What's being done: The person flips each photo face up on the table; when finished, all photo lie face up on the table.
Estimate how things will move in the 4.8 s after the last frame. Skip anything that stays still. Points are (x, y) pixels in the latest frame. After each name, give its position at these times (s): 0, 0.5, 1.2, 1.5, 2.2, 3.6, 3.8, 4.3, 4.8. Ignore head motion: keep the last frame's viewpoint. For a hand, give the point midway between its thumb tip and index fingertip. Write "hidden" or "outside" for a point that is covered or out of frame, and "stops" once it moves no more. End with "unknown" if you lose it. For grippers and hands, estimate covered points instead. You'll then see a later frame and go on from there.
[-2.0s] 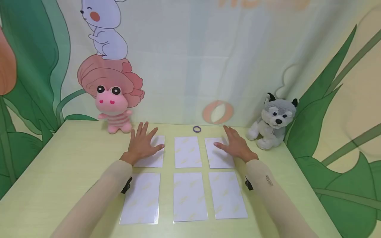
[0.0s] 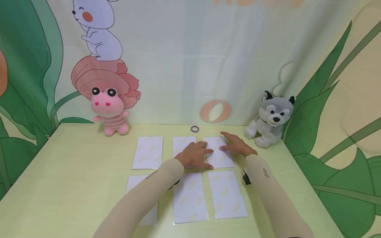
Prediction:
palm tree photo: (218, 152) (219, 152) (220, 150) (219, 149) (218, 144) (215, 146) (215, 145) (215, 143) (215, 140)
left hand: (211, 156) (211, 157) (211, 156) (212, 154) (219, 149) (213, 140) (213, 138) (212, 138) (209, 136)
right hand: (218, 138) (219, 134) (221, 133) (222, 131) (223, 127) (223, 123) stops

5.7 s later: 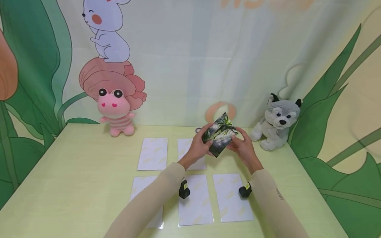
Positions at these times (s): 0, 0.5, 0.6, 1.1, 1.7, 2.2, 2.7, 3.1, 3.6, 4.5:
palm tree photo: (220, 135) (220, 135) (220, 136) (223, 139) (221, 149) (221, 151) (223, 148) (224, 145) (223, 149) (224, 151)
left hand: (212, 131) (212, 132) (212, 132) (212, 130) (213, 133) (212, 135) (213, 132) (213, 130) (214, 137) (215, 148)
right hand: (231, 130) (229, 130) (229, 131) (230, 131) (227, 134) (226, 134) (232, 133) (232, 138) (230, 143) (229, 146)

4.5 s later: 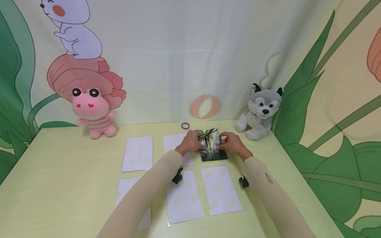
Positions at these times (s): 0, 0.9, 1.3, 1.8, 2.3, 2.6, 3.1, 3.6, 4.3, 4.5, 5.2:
photo of a woman with pink blossoms: (178, 150) (178, 150) (178, 150) (178, 150) (178, 150) (178, 150) (178, 150) (178, 150) (179, 148) (179, 148) (180, 139)
left hand: (202, 142) (201, 144) (196, 135) (178, 148) (174, 155) (173, 156) (173, 156) (173, 156) (173, 155) (174, 154) (182, 145)
right hand: (216, 139) (215, 140) (213, 134) (201, 134) (189, 135) (184, 135) (182, 133) (181, 127) (180, 131) (180, 130) (185, 123)

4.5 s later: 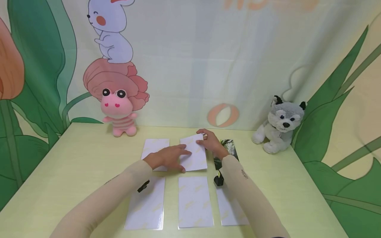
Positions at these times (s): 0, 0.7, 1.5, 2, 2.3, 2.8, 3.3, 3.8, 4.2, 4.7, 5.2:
photo of a woman with pink blossoms: (193, 153) (196, 145) (198, 141) (198, 139) (197, 140) (196, 143) (194, 138) (192, 133) (192, 133) (194, 136) (192, 144)
left hand: (188, 159) (197, 151) (203, 144) (199, 141) (197, 139) (195, 135) (192, 132) (190, 127) (188, 127) (184, 121) (187, 121)
right hand: (196, 136) (201, 129) (202, 126) (203, 125) (203, 123) (204, 120) (203, 121) (203, 125) (202, 127) (201, 129) (199, 131)

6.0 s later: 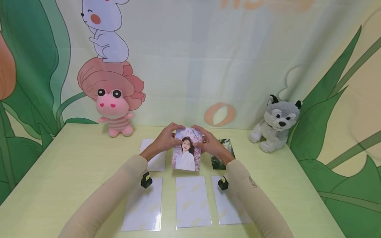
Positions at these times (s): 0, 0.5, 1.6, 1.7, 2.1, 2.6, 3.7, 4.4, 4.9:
left hand: (185, 134) (185, 132) (184, 136) (184, 137) (184, 141) (185, 143) (181, 140) (154, 157) (151, 161)
right hand: (193, 133) (195, 132) (196, 148) (196, 149) (196, 151) (197, 154) (197, 143) (178, 137) (163, 141)

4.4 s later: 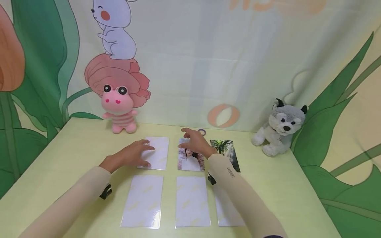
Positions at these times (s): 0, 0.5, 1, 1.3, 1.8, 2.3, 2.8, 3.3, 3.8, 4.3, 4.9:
monstera plant photo: (154, 153) (154, 153) (154, 153) (154, 152) (154, 151) (158, 146) (164, 139) (163, 137) (161, 141) (162, 137) (160, 130)
right hand: (181, 136) (165, 140) (164, 136) (164, 131) (164, 136) (168, 132) (172, 125) (173, 121) (173, 120) (172, 122) (173, 127)

